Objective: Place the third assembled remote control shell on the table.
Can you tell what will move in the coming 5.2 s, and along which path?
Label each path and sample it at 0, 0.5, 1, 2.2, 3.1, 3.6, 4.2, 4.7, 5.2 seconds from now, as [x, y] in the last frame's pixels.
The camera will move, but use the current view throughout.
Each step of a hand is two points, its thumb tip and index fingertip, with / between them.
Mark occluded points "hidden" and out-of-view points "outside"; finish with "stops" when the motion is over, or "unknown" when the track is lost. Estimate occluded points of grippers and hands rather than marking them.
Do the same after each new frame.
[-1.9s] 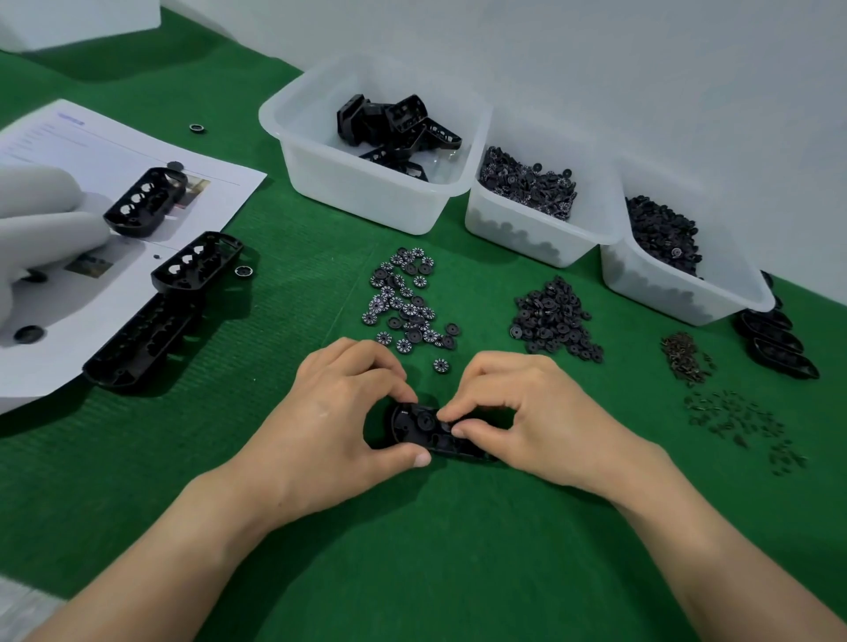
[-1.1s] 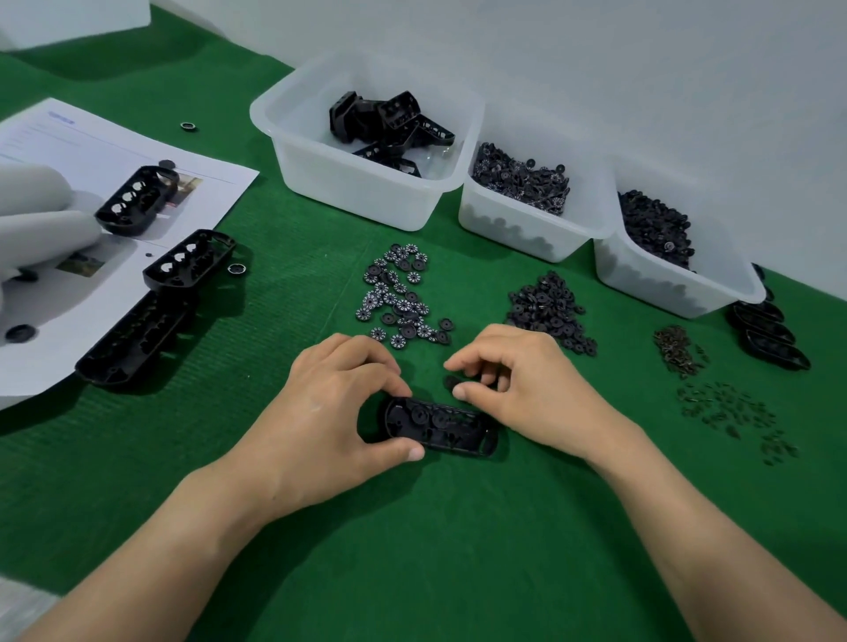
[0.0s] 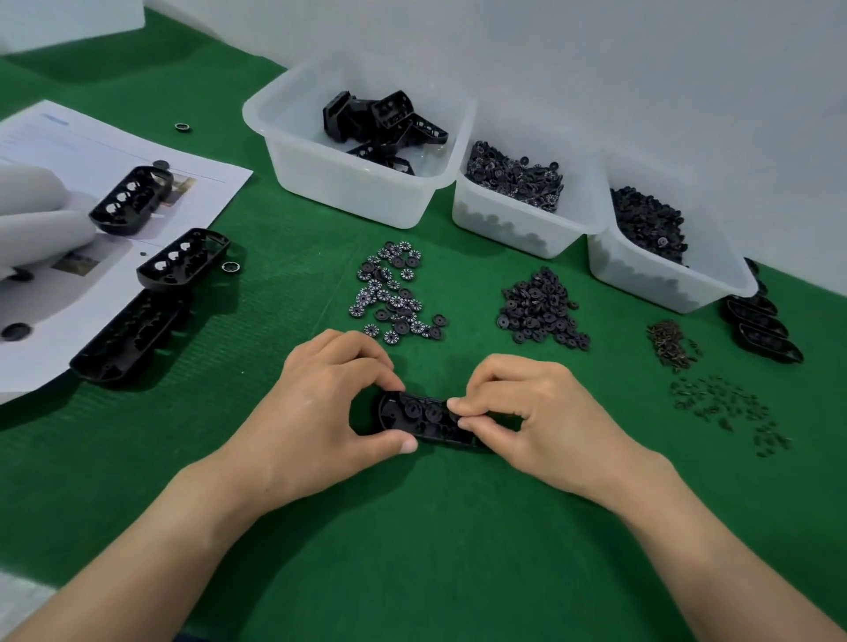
black oblong plastic shell: [431, 420] [433, 420] [527, 419] [564, 418] stops
small black washer: hidden hidden hidden hidden hidden [574, 335] [567, 339] [578, 364] [595, 407]
left hand: [422, 445]/[406, 396] [423, 445]/[407, 397] [529, 431]/[515, 370] [561, 443]/[543, 392] stops
right hand: [457, 421]/[448, 413] [477, 412]/[452, 416] [590, 371]/[585, 362] [557, 413]/[548, 405] [588, 377]/[581, 366] [571, 420]/[558, 407] [568, 342]/[555, 332] [566, 373]/[572, 365] [589, 417]/[584, 409]

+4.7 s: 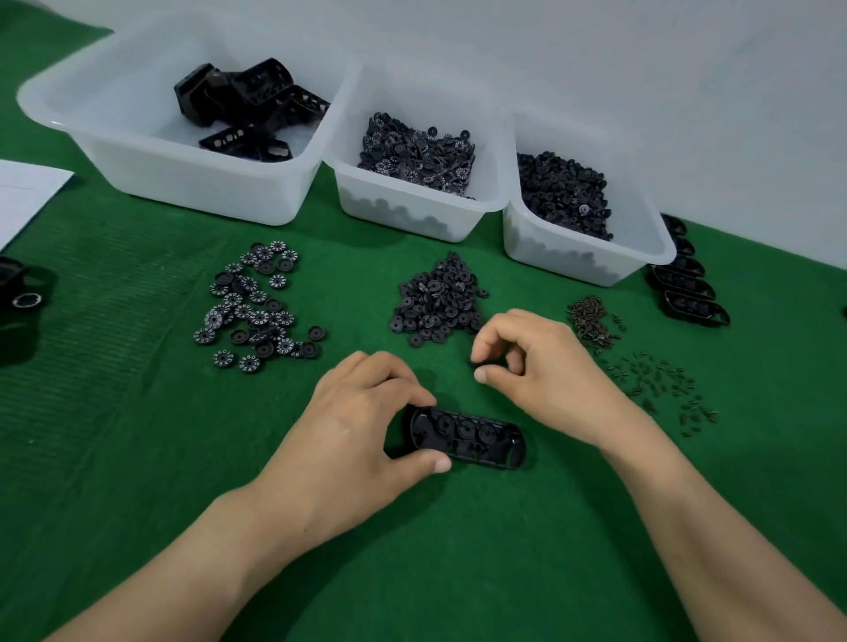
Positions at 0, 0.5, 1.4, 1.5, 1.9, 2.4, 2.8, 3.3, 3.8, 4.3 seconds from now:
black oblong plastic shell: [464, 437] [465, 437] [466, 437] [465, 438] [475, 438] [630, 494] [691, 490] [678, 484] [677, 485] [689, 489]
small black washer: [479, 365] [488, 420] hidden hidden hidden hidden hidden hidden hidden hidden
left hand: [458, 463]/[441, 401] [457, 463]/[440, 399] [456, 459]/[439, 398] [455, 461]/[441, 398] [464, 465]/[444, 403] [635, 518]/[602, 450] [700, 516]/[650, 449] [692, 517]/[640, 452] [687, 517]/[643, 457] [693, 516]/[647, 452]
right hand: [473, 374]/[474, 367] [490, 428]/[481, 421] [492, 439]/[474, 415] [512, 427]/[491, 404] [539, 445]/[506, 435] [698, 457]/[693, 450] [685, 431]/[671, 426] [655, 471]/[659, 470] [676, 472]/[657, 466] [694, 430]/[687, 424]

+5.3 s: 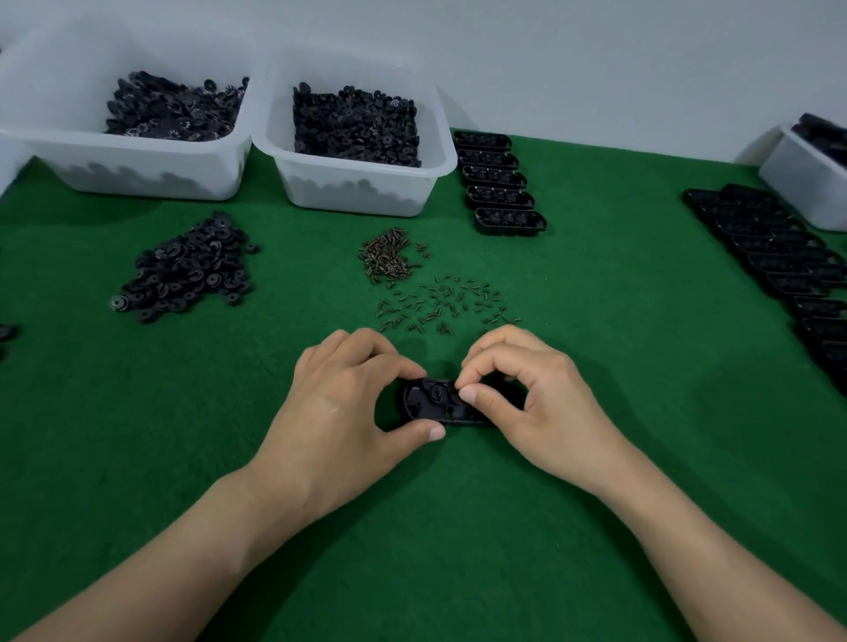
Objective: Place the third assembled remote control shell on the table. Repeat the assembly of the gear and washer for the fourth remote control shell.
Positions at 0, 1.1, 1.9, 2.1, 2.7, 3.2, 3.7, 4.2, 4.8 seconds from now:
black oblong plastic shell: [454, 401] [458, 401] [456, 401] [457, 400] [458, 399] [513, 262] [510, 249] stops
left hand: [448, 428]/[427, 379] [446, 429]/[426, 374] [449, 429]/[425, 375] [448, 429]/[426, 376] [445, 429]/[426, 367] [477, 257]/[484, 221] [471, 239]/[476, 226] [360, 271]/[388, 271] outside
right hand: [459, 392]/[457, 393] [481, 333]/[472, 330] [480, 392]/[480, 394] [486, 387]/[474, 392] [479, 427]/[492, 422] [540, 281]/[539, 276] [542, 258]/[537, 255] [464, 277]/[461, 277] outside

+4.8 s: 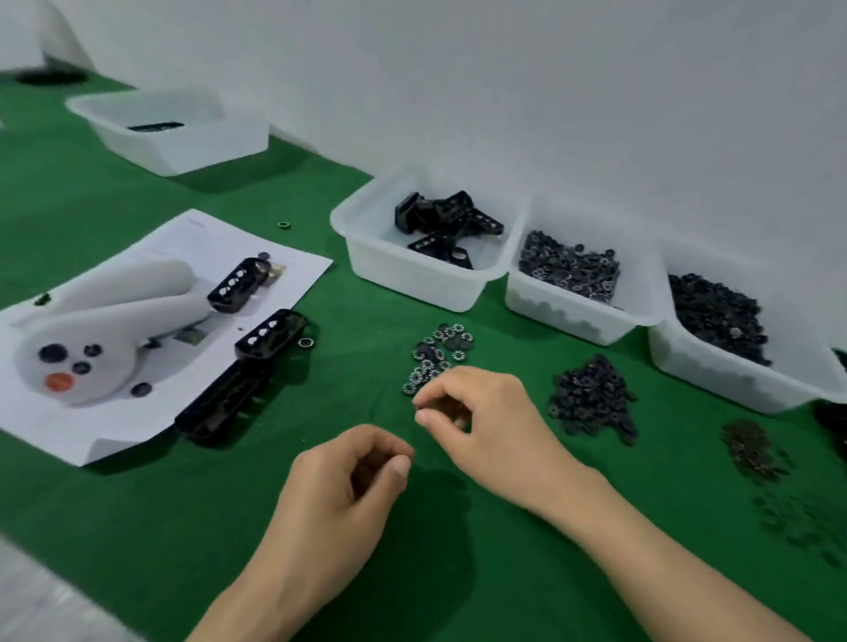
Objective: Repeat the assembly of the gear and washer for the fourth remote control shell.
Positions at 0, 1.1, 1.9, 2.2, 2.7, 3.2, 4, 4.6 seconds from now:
black oblong plastic shell: [271, 334] [271, 334] [271, 334] [271, 334] [410, 467] [436, 490] stops
black oblong plastic shell: [222, 400] [222, 400] [317, 395] [340, 401] [331, 422] [333, 392] stops
small black gear wheel: hidden hidden hidden hidden hidden [470, 416] [482, 418] [426, 470]
left hand: [407, 456]/[417, 467] [373, 440]/[390, 436] [295, 467]/[339, 422] [344, 456]/[370, 412] [338, 451]/[323, 369] [416, 483]/[419, 444] [436, 516]/[437, 449] [433, 517]/[433, 458]
right hand: [416, 413]/[411, 408] [338, 356]/[335, 340] [310, 335]/[308, 328] [365, 335]/[343, 323] [422, 473]/[398, 420] [440, 539]/[443, 468] [493, 412]/[484, 401] [437, 480]/[420, 466]

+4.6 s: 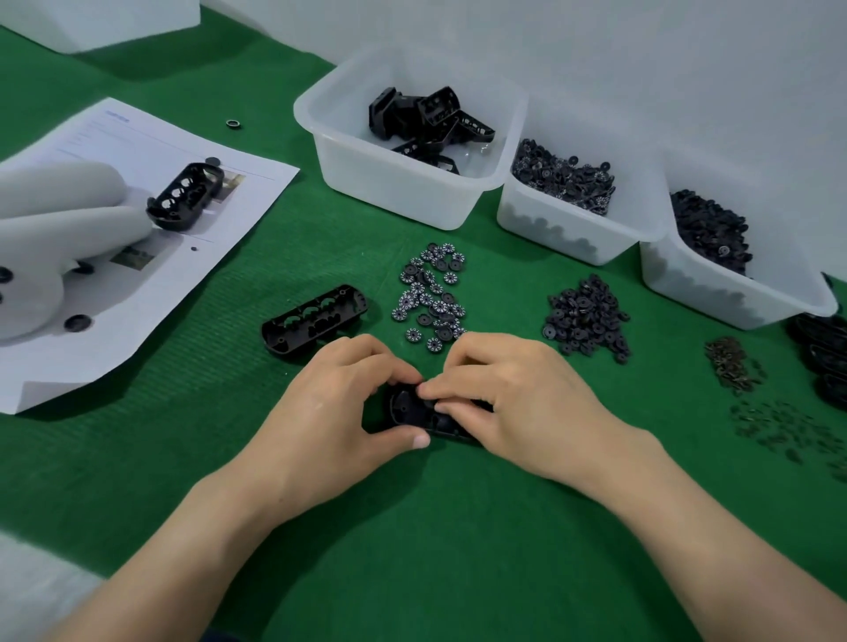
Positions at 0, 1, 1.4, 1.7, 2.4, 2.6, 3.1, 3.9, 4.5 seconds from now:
black oblong plastic shell: [443, 413] [446, 416] [446, 416] [446, 415] [447, 417] [445, 416] [445, 416] [530, 434] [621, 441]
small black gear wheel: hidden [480, 355] [448, 407] hidden hidden hidden hidden hidden hidden
small black gear wheel: hidden [469, 339] [469, 339] [469, 339] [482, 361] [476, 400] [467, 413] hidden hidden
left hand: [434, 443]/[429, 384] [437, 443]/[431, 383] [439, 442]/[430, 383] [437, 443]/[429, 381] [435, 440]/[430, 382] [434, 442]/[431, 381] [436, 439]/[430, 382] [521, 451]/[513, 387] [602, 464]/[593, 407]
right hand: [435, 406]/[417, 394] [476, 363]/[472, 355] [456, 414]/[442, 401] [475, 348]/[467, 325] [474, 366]/[473, 358] [477, 406]/[467, 392] [470, 413]/[459, 403] [600, 425]/[589, 419] [603, 352]/[600, 336]

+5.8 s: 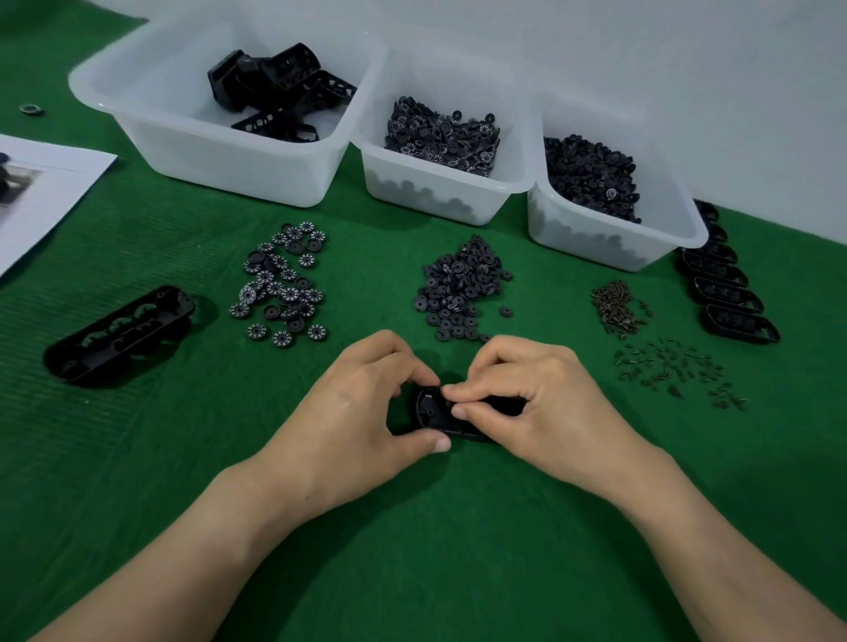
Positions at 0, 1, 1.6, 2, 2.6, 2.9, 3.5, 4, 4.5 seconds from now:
black oblong plastic shell: [468, 413] [472, 416] [470, 415] [470, 414] [471, 415] [470, 415] [472, 416] [504, 424] [675, 475]
small black washer: hidden [490, 362] [471, 405] hidden hidden hidden hidden hidden hidden
left hand: [456, 443]/[447, 388] [454, 445]/[445, 389] [454, 442]/[445, 390] [455, 441]/[448, 389] [455, 442]/[449, 388] [454, 442]/[448, 388] [455, 442]/[449, 387] [487, 445]/[481, 389] [669, 498]/[646, 445]
right hand: [450, 404]/[436, 392] [488, 368]/[481, 361] [479, 413]/[468, 398] [480, 387]/[464, 371] [498, 394]/[493, 386] [495, 419]/[485, 402] [525, 400]/[500, 385] [590, 445]/[578, 437] [716, 421]/[710, 412]

